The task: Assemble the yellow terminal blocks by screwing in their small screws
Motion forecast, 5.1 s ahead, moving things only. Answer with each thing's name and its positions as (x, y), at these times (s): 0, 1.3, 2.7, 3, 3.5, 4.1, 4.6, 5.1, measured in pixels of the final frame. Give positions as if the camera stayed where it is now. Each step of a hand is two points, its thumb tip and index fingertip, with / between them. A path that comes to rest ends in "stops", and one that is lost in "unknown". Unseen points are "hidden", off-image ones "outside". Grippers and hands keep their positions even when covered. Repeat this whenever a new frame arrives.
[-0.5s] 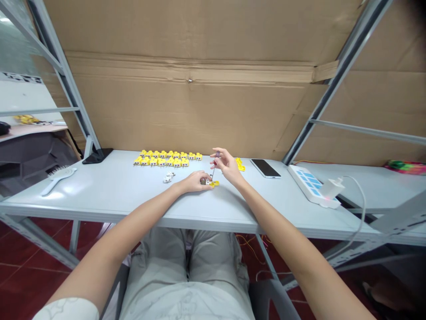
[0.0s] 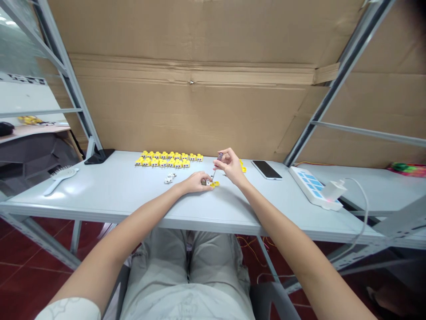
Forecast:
small screwdriver with red and purple handle: (216, 165) hidden (241, 176) stops
yellow terminal block: (212, 184) (207, 180) (207, 181) (208, 181) (207, 180) (207, 180) (210, 174) (208, 174)
yellow plastic cover: hidden hidden (206, 164) (208, 176) (208, 179) (208, 179) (210, 173) (208, 173)
left hand: (213, 189)/(212, 183) (208, 186)/(207, 180) (207, 171)/(206, 164) (207, 181)/(208, 173) (207, 186)/(207, 176) (206, 185)/(208, 176) (210, 178)/(209, 167) (210, 173)/(209, 169)

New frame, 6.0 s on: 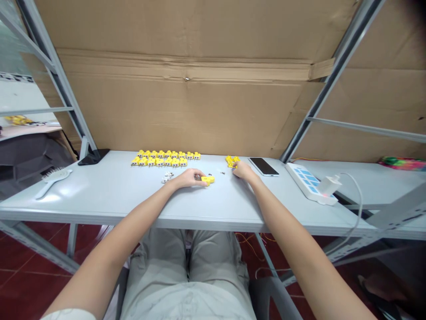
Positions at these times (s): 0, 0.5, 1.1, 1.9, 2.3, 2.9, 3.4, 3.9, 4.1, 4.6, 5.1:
small screwdriver with red and purple handle: (237, 163) (236, 157) (235, 157) (220, 160) stops
right hand: (234, 173)/(231, 169) (238, 153)/(243, 148) (236, 151)/(243, 148) (222, 152)/(229, 150) stops

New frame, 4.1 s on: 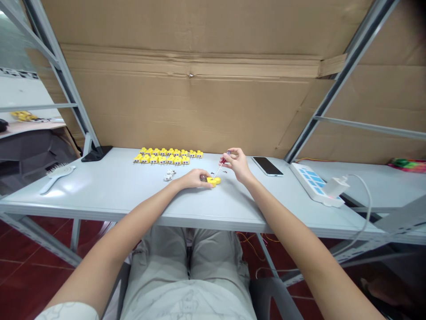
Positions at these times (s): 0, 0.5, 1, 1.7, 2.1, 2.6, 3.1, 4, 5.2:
right hand: (222, 152)/(230, 152) (224, 151)/(231, 151) (223, 152)/(230, 150) (215, 156)/(218, 148) (216, 155)/(219, 149) (215, 155)/(219, 150) (217, 153)/(221, 150) (215, 155)/(222, 150) (217, 155)/(226, 150)

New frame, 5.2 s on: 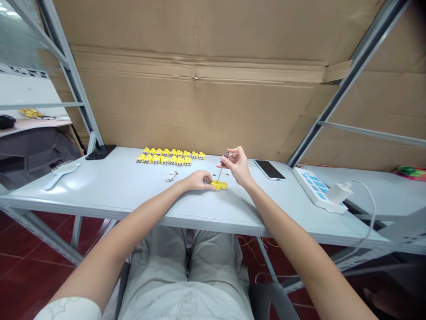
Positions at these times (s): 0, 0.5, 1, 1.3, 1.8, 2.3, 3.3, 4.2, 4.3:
small screwdriver with red and purple handle: (222, 165) (222, 165) (223, 164) (223, 164) (233, 163) (237, 177) (241, 179) stops
yellow terminal block: (218, 186) (218, 185) (216, 184) (216, 184) (209, 177) (199, 169) (196, 162) stops
yellow plastic cover: (219, 185) (218, 184) (216, 183) (216, 183) (208, 176) (199, 168) hidden hidden hidden
yellow terminal block housing: hidden hidden hidden hidden hidden hidden (243, 164) (211, 176) (207, 182)
left hand: (215, 189)/(211, 184) (215, 190)/(209, 185) (217, 190)/(207, 186) (216, 190)/(207, 186) (211, 183)/(202, 181) (204, 172)/(199, 172) (202, 170)/(198, 161) (191, 167)/(197, 168) (180, 166)/(186, 165)
right hand: (220, 157)/(229, 153) (221, 157)/(228, 153) (219, 156)/(228, 154) (220, 157)/(229, 153) (231, 154)/(237, 152) (231, 170)/(232, 167) (241, 166)/(238, 165) (213, 175)/(213, 176) (210, 181)/(208, 182)

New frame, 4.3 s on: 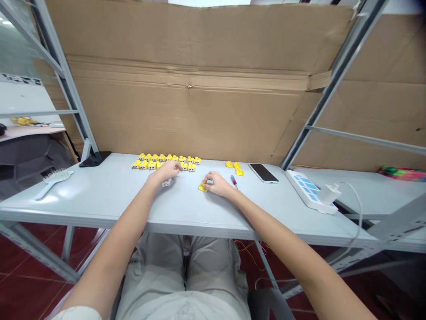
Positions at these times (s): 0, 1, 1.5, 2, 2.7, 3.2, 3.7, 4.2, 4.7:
white and metal terminal insert: hidden (188, 180) (190, 181) (197, 181) stops
left hand: (175, 171)/(182, 171) (185, 174)/(180, 177) (191, 185)/(190, 180) (199, 184)/(198, 180) (199, 182)/(198, 179) (176, 185)/(176, 181) (198, 181)/(199, 181) (198, 183)/(199, 179) (199, 187)/(200, 180)

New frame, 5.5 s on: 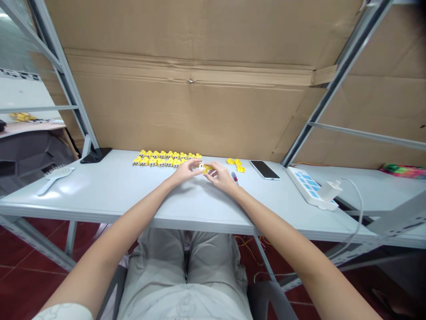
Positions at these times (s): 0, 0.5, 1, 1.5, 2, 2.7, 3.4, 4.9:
small screwdriver with red and purple handle: (236, 179) hidden hidden hidden hidden hidden hidden (222, 163)
yellow terminal block housing: (207, 169) (205, 176) (207, 183) stops
white and metal terminal insert: (201, 166) (200, 172) (202, 178) stops
left hand: (203, 171)/(203, 162) (204, 175)/(202, 173) (206, 182)/(205, 178) (204, 187)/(206, 181) (205, 188)/(205, 179) (205, 187)/(205, 181) stops
right hand: (205, 174)/(201, 167) (219, 165)/(216, 166) (222, 171)/(219, 172) (219, 172)/(217, 172) (210, 178)/(209, 179) (209, 180)/(209, 182) (208, 181)/(211, 183) (220, 159)/(225, 151)

